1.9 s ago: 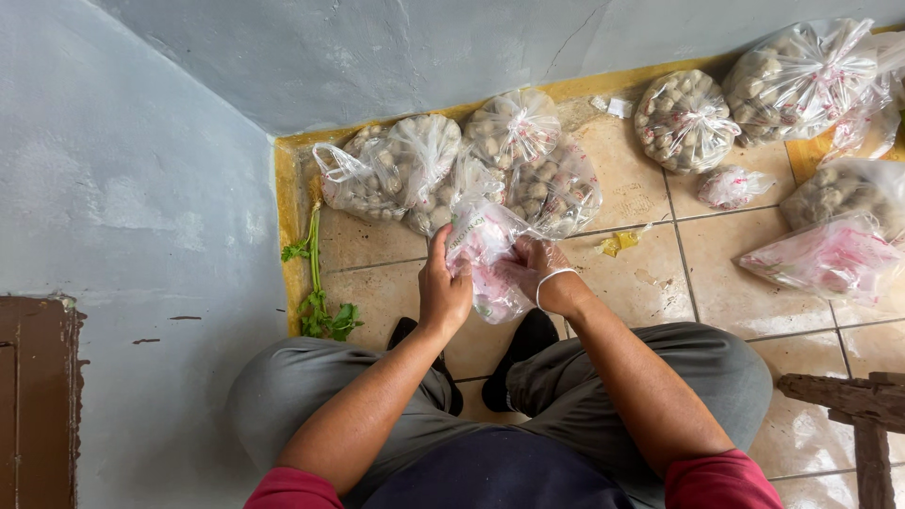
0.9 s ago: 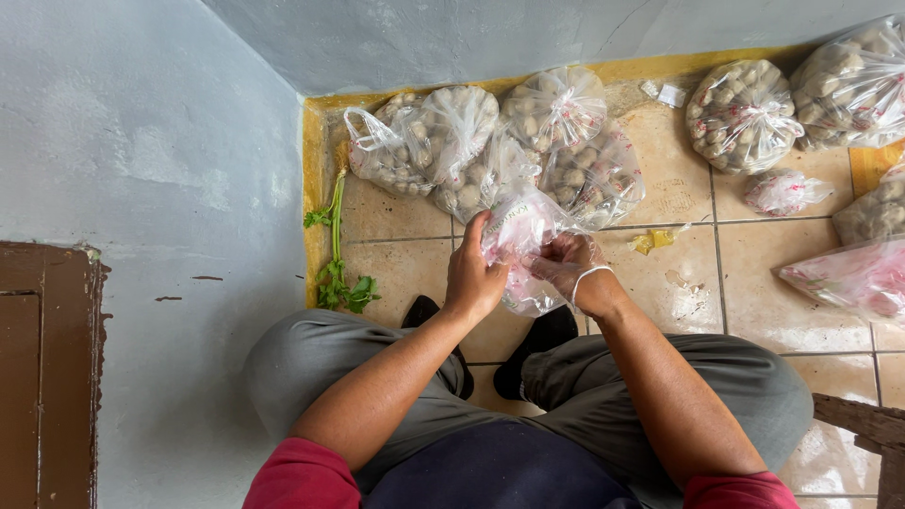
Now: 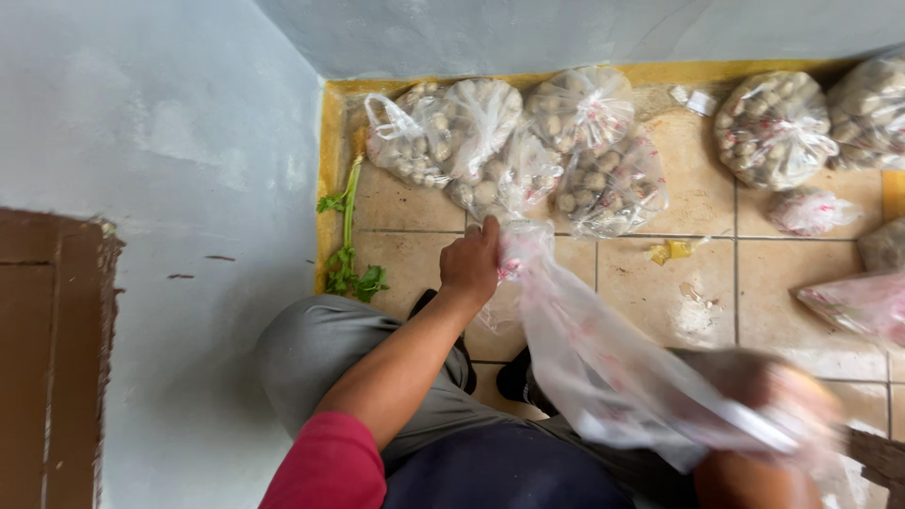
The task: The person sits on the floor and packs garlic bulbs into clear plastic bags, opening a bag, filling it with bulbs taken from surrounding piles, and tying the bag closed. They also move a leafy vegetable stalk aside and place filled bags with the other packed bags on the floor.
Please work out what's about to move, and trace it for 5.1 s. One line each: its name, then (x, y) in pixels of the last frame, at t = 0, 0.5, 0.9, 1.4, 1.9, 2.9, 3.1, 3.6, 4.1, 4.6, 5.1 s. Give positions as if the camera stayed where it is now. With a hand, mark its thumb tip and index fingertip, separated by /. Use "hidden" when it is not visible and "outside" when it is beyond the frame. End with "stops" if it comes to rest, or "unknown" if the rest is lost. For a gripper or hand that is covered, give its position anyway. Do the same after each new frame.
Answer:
clear packet of pink-printed plastic bags: (515, 269) (529, 290) (707, 183) (801, 106) stops
thin clear plastic bag with red print: (622, 368) (664, 284) (710, 291) (745, 206) (568, 295) (525, 329) (527, 299) (553, 253) (507, 330) (508, 330) (530, 300)
left hand: (492, 253)/(489, 229) (518, 273)/(531, 258) (530, 282)/(528, 237) (528, 260)/(528, 241) (538, 311)/(552, 264) (535, 284)/(529, 285) (525, 278)/(533, 278) (508, 256)/(474, 200) (494, 289)/(505, 278) (499, 311)/(514, 300) (504, 287)/(519, 271)
right hand: (763, 416)/(722, 377) (644, 316)/(657, 242) (738, 217)/(755, 212) (668, 230)/(671, 212) (456, 406)/(439, 387) (540, 281)/(539, 279) (518, 298)/(529, 283) (623, 238)/(622, 234) (540, 297)/(545, 280) (579, 246)/(581, 216) (621, 290)/(639, 271)

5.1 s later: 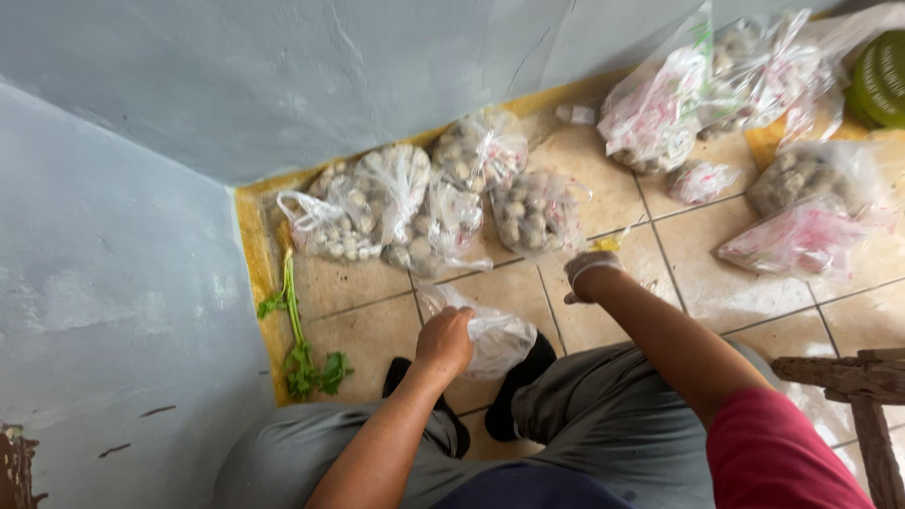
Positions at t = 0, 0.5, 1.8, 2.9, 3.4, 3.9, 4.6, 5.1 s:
thin clear plastic bag with red print: (488, 336) (485, 360) (460, 284) (494, 382) (495, 364) (487, 375) (470, 365) (471, 363)
open red-printed bag of garlic bulbs: (537, 212) (546, 233) (555, 257) (545, 270) (525, 270) (511, 267) (511, 256) (510, 259)
left hand: (459, 333)/(469, 312) (463, 324)/(468, 308) (543, 270)/(546, 259) (482, 332)/(469, 326) (468, 329)/(462, 309) (483, 336)/(479, 328) (480, 326)/(466, 326) (471, 311)/(459, 319)
right hand: (567, 299)/(577, 276) (541, 306)/(550, 289) (535, 355)/(536, 344) (586, 246)/(597, 227) (487, 431)/(474, 389) (533, 263)/(525, 249) (513, 285)/(508, 274) (521, 314)/(512, 306)

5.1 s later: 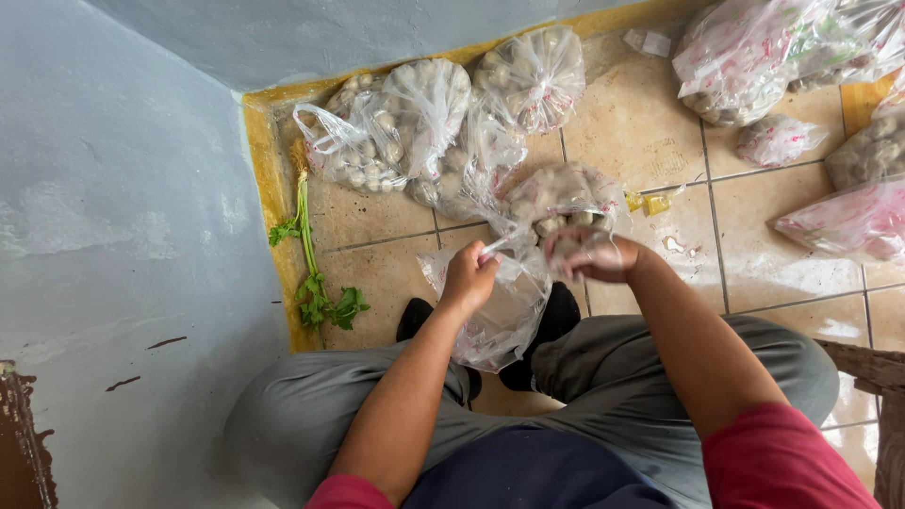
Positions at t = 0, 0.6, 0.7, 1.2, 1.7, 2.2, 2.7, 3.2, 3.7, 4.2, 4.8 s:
left hand: (500, 257)/(486, 265) (507, 277)/(515, 251) (509, 274)/(518, 239) (491, 243)/(500, 245) (489, 244)/(498, 245) (497, 251)/(508, 248) (489, 247)/(500, 232) (485, 242)/(492, 244) (492, 239)/(498, 237) (498, 275)/(500, 246) (493, 253)/(491, 260)
right hand: (556, 267)/(546, 257) (547, 241)/(544, 239) (543, 223)/(540, 211) (546, 275)/(540, 271) (543, 251)/(542, 248) (552, 225)/(550, 210) (521, 277)/(516, 272) (531, 238)/(528, 228) (499, 302)/(491, 280) (541, 235)/(532, 223) (531, 248)/(528, 232)

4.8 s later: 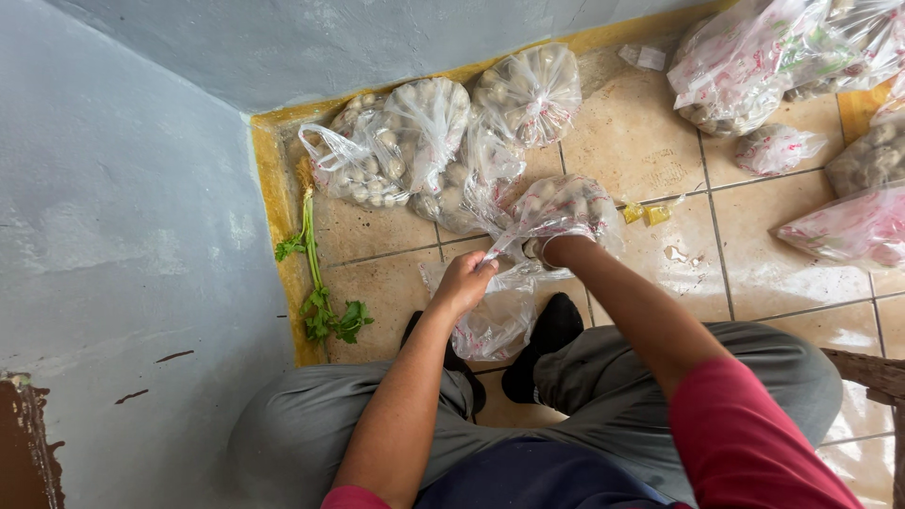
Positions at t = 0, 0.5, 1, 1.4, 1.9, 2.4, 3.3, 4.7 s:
left hand: (495, 263)/(494, 271) (486, 272)/(487, 272) (493, 279)/(499, 276) (494, 258)/(500, 261) (482, 268)/(470, 236) (449, 303)/(449, 284) (485, 264)/(495, 257) (490, 262)/(495, 267)
right hand: (533, 258)/(530, 243) (515, 300)/(513, 296) (513, 240)/(515, 209) (538, 241)/(539, 237) (518, 313)/(511, 286) (514, 336)/(516, 314) (534, 303)/(525, 298) (502, 322)/(492, 305)

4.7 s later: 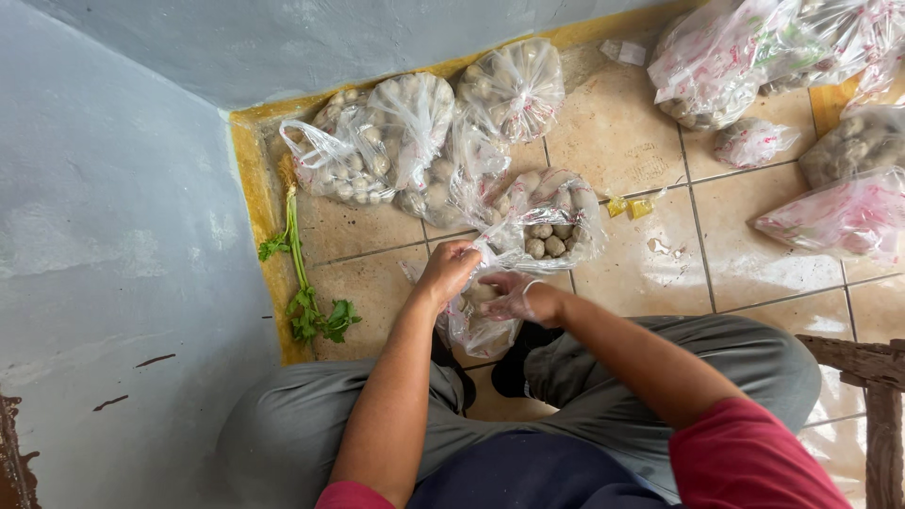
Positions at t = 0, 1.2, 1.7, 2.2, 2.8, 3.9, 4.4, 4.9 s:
thin clear plastic bag with red print: (478, 311) (478, 308) (476, 310) (475, 305) (472, 300) (451, 303) (489, 291) (562, 229)
left hand: (477, 256)/(482, 261) (478, 249)/(483, 249) (479, 259)/(485, 265) (472, 250)/(477, 249) (467, 241)/(470, 245) (529, 302)/(511, 300) (518, 223)/(514, 236) (473, 266)/(473, 256)
right hand: (490, 316)/(480, 299) (504, 317)/(491, 298) (528, 237)/(526, 228) (522, 244)/(520, 244) (481, 342)/(472, 301) (505, 300)/(498, 284) (530, 293)/(522, 284) (621, 185)/(609, 170)

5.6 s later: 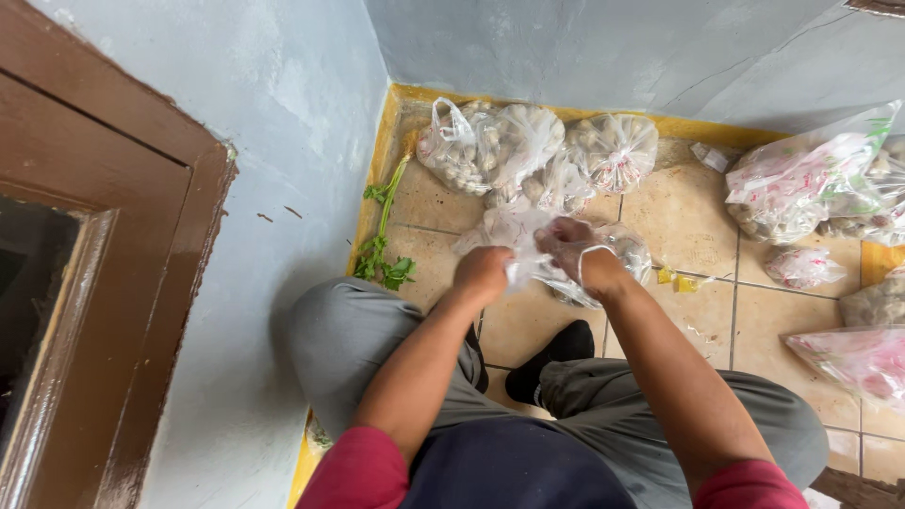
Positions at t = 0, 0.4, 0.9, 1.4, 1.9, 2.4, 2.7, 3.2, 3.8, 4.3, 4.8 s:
thin clear plastic bag with red print: (516, 247) (506, 246) (483, 272) (463, 273) (487, 265) (500, 263) (500, 251) (507, 245) (507, 252) (509, 246) (522, 257)
left hand: (500, 258)/(509, 246) (429, 214)/(432, 189) (516, 256)/(535, 274) (498, 280)/(492, 275) (508, 285)/(506, 280) (519, 274)/(528, 270) (523, 276)/(538, 275) (526, 269)/(531, 250) (524, 269)/(527, 257) (528, 272)/(531, 266) (527, 263)/(524, 266)
right hand: (540, 236)/(543, 243) (558, 269)/(562, 272) (516, 307)/(524, 300) (508, 291)/(509, 292) (526, 288)/(532, 280) (539, 266)/(542, 270) (538, 267)/(538, 267) (531, 279)/(530, 266) (527, 281)/(525, 280) (530, 279)/(537, 265) (530, 283)/(534, 277)

